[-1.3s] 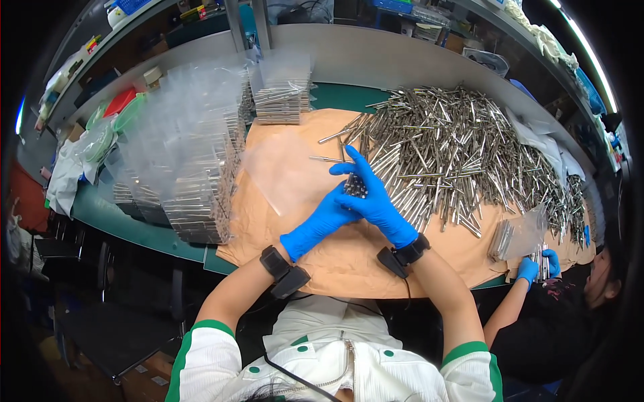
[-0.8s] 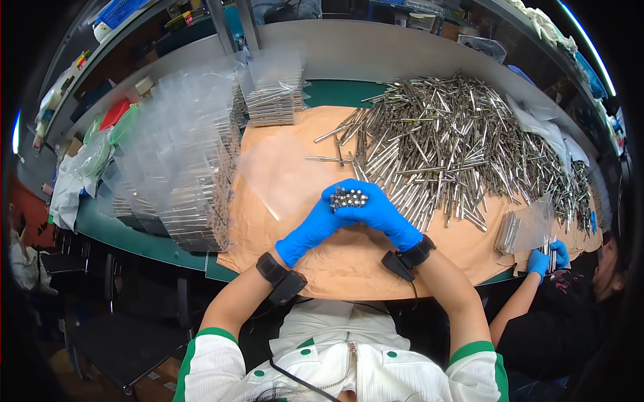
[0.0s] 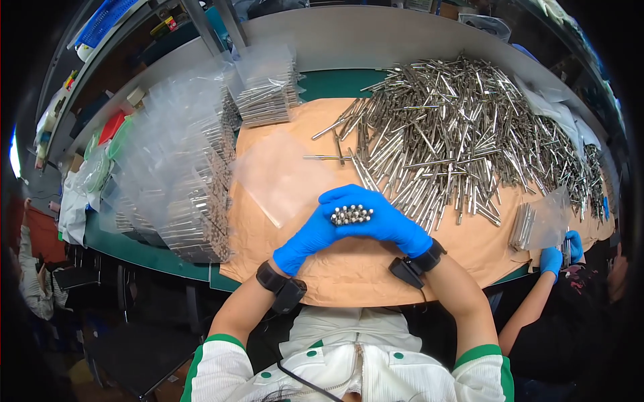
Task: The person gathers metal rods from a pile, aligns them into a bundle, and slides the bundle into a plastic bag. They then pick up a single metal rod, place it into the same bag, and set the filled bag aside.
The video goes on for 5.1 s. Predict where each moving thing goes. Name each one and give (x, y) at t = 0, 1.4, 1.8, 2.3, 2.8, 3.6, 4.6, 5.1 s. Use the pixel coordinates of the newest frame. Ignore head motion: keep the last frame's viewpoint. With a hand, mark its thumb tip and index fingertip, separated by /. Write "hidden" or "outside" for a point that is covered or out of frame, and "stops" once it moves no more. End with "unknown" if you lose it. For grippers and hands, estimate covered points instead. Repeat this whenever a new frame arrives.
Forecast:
bundle of metal rods: (351, 214) (343, 202) (343, 202) (343, 201) (342, 201) (344, 203) (342, 202) (347, 195)
left hand: (359, 225)/(360, 205) (353, 205)/(357, 195) (353, 204)/(356, 194) (350, 202)/(353, 193) (348, 201)/(352, 191) (349, 205)/(352, 195) (345, 203)/(347, 191) (344, 209)/(347, 195)
right hand: (340, 230)/(327, 203) (346, 190)/(336, 184) (352, 187)/(339, 177) (365, 167)/(339, 173) (376, 160)/(340, 170) (350, 185)/(337, 178) (352, 191)/(340, 179) (347, 197)/(341, 180)

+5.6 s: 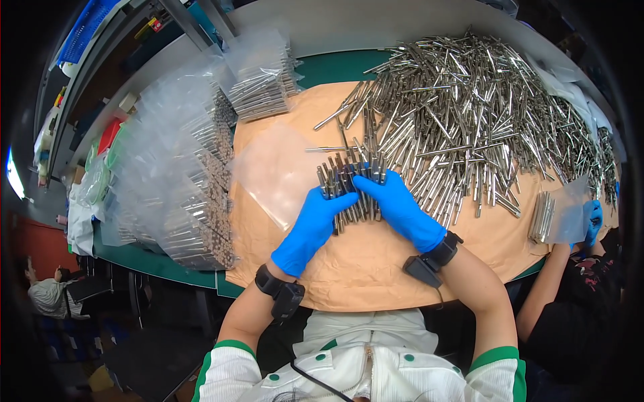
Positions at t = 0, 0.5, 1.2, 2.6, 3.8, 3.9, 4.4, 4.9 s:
left hand: (354, 194)/(355, 182) (345, 191)/(352, 177) (346, 194)/(354, 183) (338, 186)/(349, 178) (347, 191)/(353, 184) (345, 191)/(352, 184) (337, 187)/(345, 179) (342, 192)/(349, 183)
right hand: (355, 182)/(350, 171) (360, 181)/(349, 173) (355, 197)/(346, 183) (356, 193)/(345, 180) (354, 194)/(347, 183) (357, 193)/(346, 181) (365, 194)/(350, 175) (364, 197)/(351, 175)

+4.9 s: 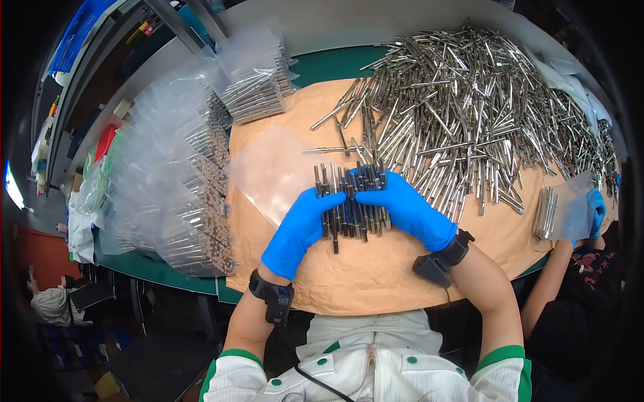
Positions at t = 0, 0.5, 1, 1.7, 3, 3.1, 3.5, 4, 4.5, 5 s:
bundle of metal rods: (351, 201) (354, 201) (346, 205) (345, 182) (363, 200) (354, 214) (383, 184) (395, 183) (394, 183) (393, 189)
clear plastic bag: (273, 174) (273, 174) (273, 174) (273, 174) (274, 172) (281, 176) (311, 188) (309, 175) (327, 168) (299, 174)
left hand: (342, 194)/(349, 184) (340, 192)/(348, 180) (345, 195)/(348, 184) (345, 186)/(346, 173) (312, 208)/(304, 181) (313, 210)/(309, 187) (275, 213)/(279, 206) (370, 193)/(366, 162) (325, 225)/(328, 204) (319, 211)/(315, 197)
right hand: (365, 198)/(351, 176) (373, 190)/(352, 173) (351, 205)/(346, 179) (350, 200)/(348, 160) (353, 211)/(354, 187) (354, 224)/(351, 200) (369, 185)/(366, 175) (394, 161)/(381, 157) (397, 159)/(384, 155) (395, 165)/(382, 158)

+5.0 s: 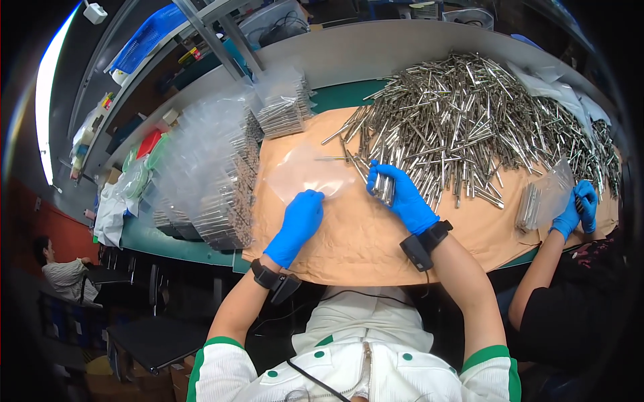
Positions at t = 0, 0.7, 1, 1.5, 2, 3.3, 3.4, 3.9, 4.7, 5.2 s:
bundle of metal rods: (380, 187) (364, 199) (362, 202) (361, 208) (371, 203) (310, 181) (305, 180) (284, 184) (272, 186) (272, 186)
clear plastic bag: (310, 177) (306, 183) (329, 169) (329, 163) (329, 163) (326, 147) (296, 169) (275, 167) (267, 169) (267, 169)
left hand: (324, 206)/(321, 195) (330, 190)/(328, 195) (334, 176)/(332, 175) (346, 177)/(345, 172) (343, 194)/(343, 189) (311, 167)/(310, 174) (277, 160)/(280, 168) (235, 143)/(243, 149) (332, 156)/(336, 149) (339, 157)/(341, 157)
right hand: (381, 167)/(372, 164) (355, 204)/(354, 201) (352, 209)/(352, 206) (348, 215)/(349, 209) (360, 194)/(356, 199) (317, 154)/(317, 160) (296, 152)/(297, 157) (281, 135)/(280, 133) (367, 185)/(377, 181) (372, 176)/(374, 172)

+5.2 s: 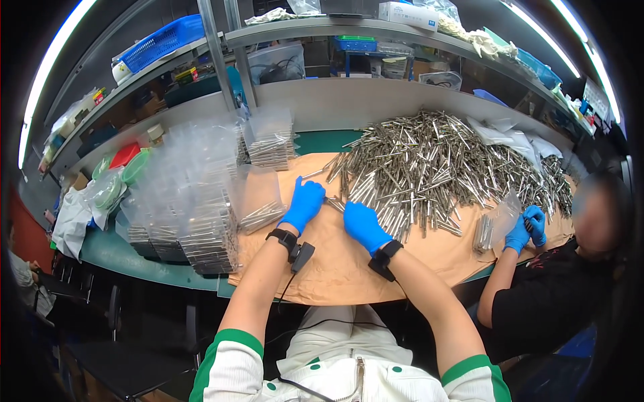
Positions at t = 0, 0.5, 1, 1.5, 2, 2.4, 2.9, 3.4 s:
small bundle of metal rods: hidden (330, 184) (331, 190) (331, 197) (331, 201) (313, 211) stops
left hand: (319, 196)/(321, 197) (333, 187)/(334, 183) (354, 214)/(359, 191) (337, 197)/(335, 187) (332, 200)/(330, 196) (316, 194)/(318, 196) (317, 200)/(318, 196) (318, 209)/(322, 208)
right hand: (350, 215)/(351, 211) (369, 208)/(373, 212) (358, 210)/(362, 218) (366, 172)/(365, 167) (339, 193)/(327, 189) (334, 180)/(325, 174) (337, 192)/(335, 191) (349, 157)/(352, 151)

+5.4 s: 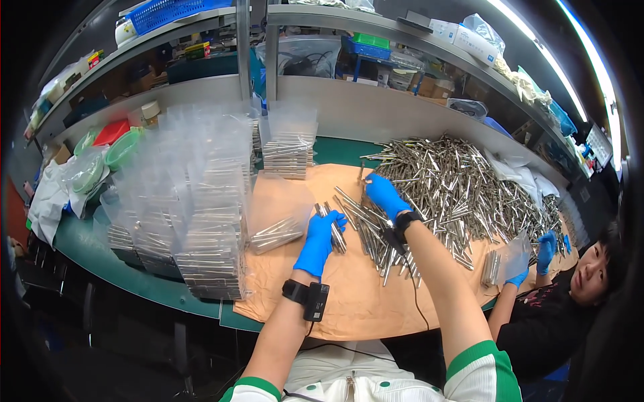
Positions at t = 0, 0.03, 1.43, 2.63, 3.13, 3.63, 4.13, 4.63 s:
small bundle of metal rods: (331, 227) (328, 228) (332, 231) (331, 227) (331, 227) (332, 226) (328, 224) (352, 208)
handful of metal rods: hidden hidden (358, 170) (348, 191) (351, 183) (342, 190) (370, 181) (368, 202)
left hand: (332, 210)/(334, 212) (332, 211)/(334, 212) (332, 215)/(335, 217) (330, 210)/(332, 211) (331, 210)/(333, 210) (329, 210)/(331, 210) (333, 203)/(334, 205) (353, 210)/(348, 202)
right hand: (366, 188)/(363, 181) (364, 188)/(361, 180) (355, 166)/(360, 167) (344, 193)/(348, 188) (348, 189)/(353, 185) (339, 200)/(346, 194) (366, 166)/(361, 172) (366, 218)/(373, 216)

